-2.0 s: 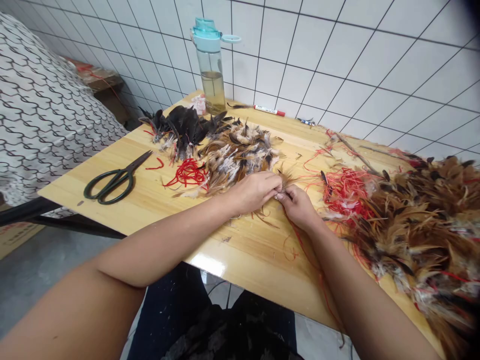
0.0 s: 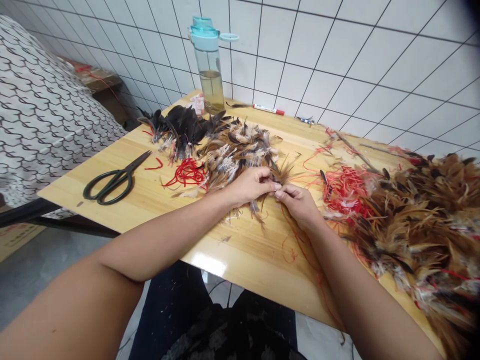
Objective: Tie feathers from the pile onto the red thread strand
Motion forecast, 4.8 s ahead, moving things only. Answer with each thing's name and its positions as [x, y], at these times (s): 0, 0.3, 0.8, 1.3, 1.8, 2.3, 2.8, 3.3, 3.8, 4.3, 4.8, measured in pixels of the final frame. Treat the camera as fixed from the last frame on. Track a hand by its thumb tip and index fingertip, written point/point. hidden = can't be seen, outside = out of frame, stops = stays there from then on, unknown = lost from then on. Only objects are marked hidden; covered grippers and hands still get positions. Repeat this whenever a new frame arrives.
brown feather bunch on red thread: [281, 177] [289, 172] [292, 172] [285, 176] [280, 179] [285, 175] [287, 174] [283, 177] [282, 177] [291, 171] [298, 169]
left hand: [282, 188]/[275, 188] [268, 176]/[270, 178] [258, 191]/[256, 193] [268, 184]/[269, 188] [274, 188]/[269, 191] [253, 194]/[258, 197] [265, 183]/[267, 185] [274, 184]/[272, 181] [274, 183]/[271, 180] [267, 175]/[270, 173] [275, 181]/[271, 179]
right hand: [273, 192]/[276, 198] [282, 184]/[283, 193] [286, 183]/[284, 190] [282, 187]/[278, 193] [274, 193]/[273, 199] [282, 188]/[280, 194] [282, 187]/[281, 194] [279, 189]/[281, 197] [279, 189]/[282, 197] [284, 184]/[282, 191] [289, 181]/[286, 186]

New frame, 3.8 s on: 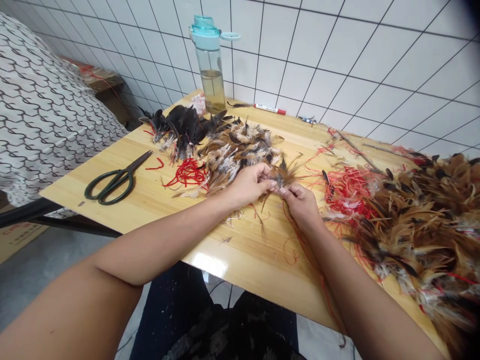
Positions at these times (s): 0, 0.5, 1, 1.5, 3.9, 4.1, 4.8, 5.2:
brown feather bunch on red thread: [283, 177] [292, 171] [300, 169] [306, 168] [317, 165] [307, 168] [303, 168] [302, 168]
left hand: [275, 183]/[272, 181] [269, 175]/[271, 173] [276, 181]/[272, 179] [270, 181]/[273, 183] [265, 167]/[269, 167] [268, 171]/[273, 169] [256, 181]/[257, 182] [259, 177]/[259, 180]
right hand: [280, 189]/[283, 197] [285, 185]/[283, 191] [291, 182]/[287, 186] [298, 180]/[293, 185] [307, 175]/[305, 183] [297, 179]/[294, 185] [295, 181]/[291, 186] [294, 182]/[291, 186]

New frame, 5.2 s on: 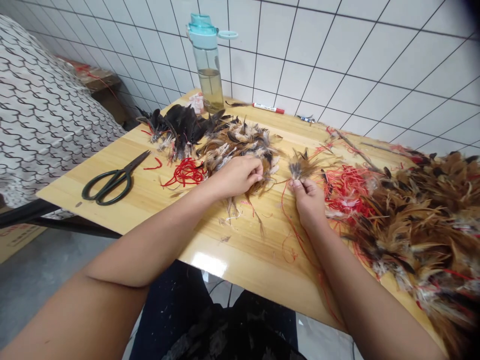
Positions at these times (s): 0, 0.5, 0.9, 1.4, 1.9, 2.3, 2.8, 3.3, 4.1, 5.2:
brown feather bunch on red thread: [301, 167] [296, 169] [298, 168] [292, 169] [285, 175] [285, 176] [297, 169] [308, 165] [293, 169] [290, 174]
left hand: [258, 177]/[257, 179] [272, 174]/[266, 175] [269, 182]/[263, 181] [272, 185]/[271, 178] [273, 180]/[272, 174] [271, 180]/[273, 175] [265, 168]/[266, 166] [262, 170]/[270, 165] [277, 170]/[268, 171] [279, 174]/[272, 176]
right hand: [293, 181]/[289, 185] [290, 182]/[287, 187] [290, 181]/[287, 185] [288, 183]/[285, 188] [281, 187]/[285, 196] [277, 188]/[282, 195] [287, 182]/[286, 186] [297, 176]/[293, 183] [285, 183]/[284, 188] [279, 186]/[282, 193]

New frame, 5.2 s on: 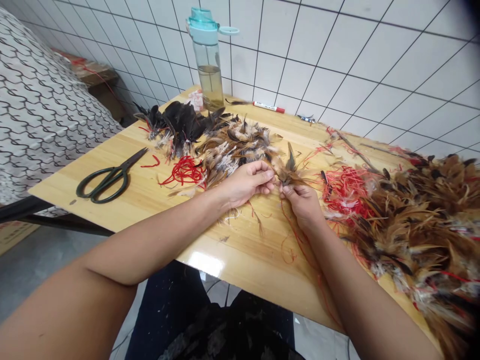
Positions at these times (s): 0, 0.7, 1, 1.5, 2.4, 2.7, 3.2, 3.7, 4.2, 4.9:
brown feather bunch on red thread: [290, 174] [287, 172] [284, 174] [285, 175] [284, 175] [284, 176] [277, 173] [279, 175] [292, 171] [304, 166]
left hand: [280, 174]/[272, 175] [279, 182]/[276, 179] [277, 182]/[277, 181] [277, 186]/[278, 182] [280, 188]/[275, 188] [282, 189]/[276, 190] [279, 184]/[277, 184] [279, 185]/[277, 186] [271, 174]/[274, 169] [263, 179]/[267, 182]
right hand: [279, 186]/[282, 193] [282, 186]/[283, 192] [278, 189]/[281, 196] [276, 189]/[281, 197] [278, 190]/[276, 197] [276, 191]/[274, 199] [274, 190]/[273, 196] [272, 190]/[277, 199] [285, 182]/[283, 191] [295, 177]/[292, 186]

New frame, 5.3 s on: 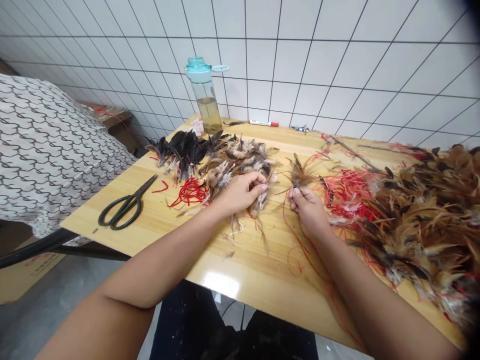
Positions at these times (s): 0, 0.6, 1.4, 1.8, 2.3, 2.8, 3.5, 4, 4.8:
brown feather bunch on red thread: [299, 176] [298, 176] [294, 175] [292, 177] [288, 181] [283, 185] [285, 185] [281, 189] [278, 189]
left hand: [266, 187]/[266, 187] [251, 187]/[261, 194] [257, 195]/[259, 197] [256, 200]/[257, 202] [275, 190]/[271, 193] [282, 192]/[274, 195] [287, 194]/[275, 192] [286, 200]/[278, 203] [280, 195]/[278, 198]
right hand: [291, 187]/[290, 197] [292, 187]/[290, 196] [290, 188]/[289, 198] [288, 188]/[287, 198] [283, 193]/[280, 201] [279, 198]/[280, 208] [277, 198]/[280, 210] [274, 202]/[282, 217] [276, 199]/[278, 211]

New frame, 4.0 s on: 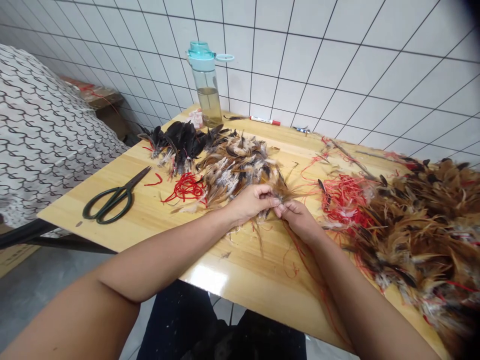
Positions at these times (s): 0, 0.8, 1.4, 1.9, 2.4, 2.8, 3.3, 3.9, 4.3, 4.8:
brown feather bunch on red thread: [282, 192] [279, 191] [302, 177] [299, 178] [299, 178] [297, 178] [294, 180] [282, 189] [280, 188] [290, 180]
left hand: [287, 203]/[278, 205] [281, 198]/[278, 200] [267, 201]/[259, 202] [263, 209]/[259, 211] [258, 196]/[262, 198] [264, 210]/[262, 209] [271, 194]/[265, 196] [279, 195]/[271, 196] [278, 197]/[271, 199] [275, 198]/[275, 199]
right hand: [274, 205]/[280, 219] [276, 201]/[276, 213] [294, 188]/[292, 201] [292, 189]/[288, 201] [291, 190]/[286, 201] [290, 191]/[285, 201] [286, 193]/[279, 202] [276, 200]/[278, 211] [276, 199]/[277, 210] [285, 193]/[282, 203]

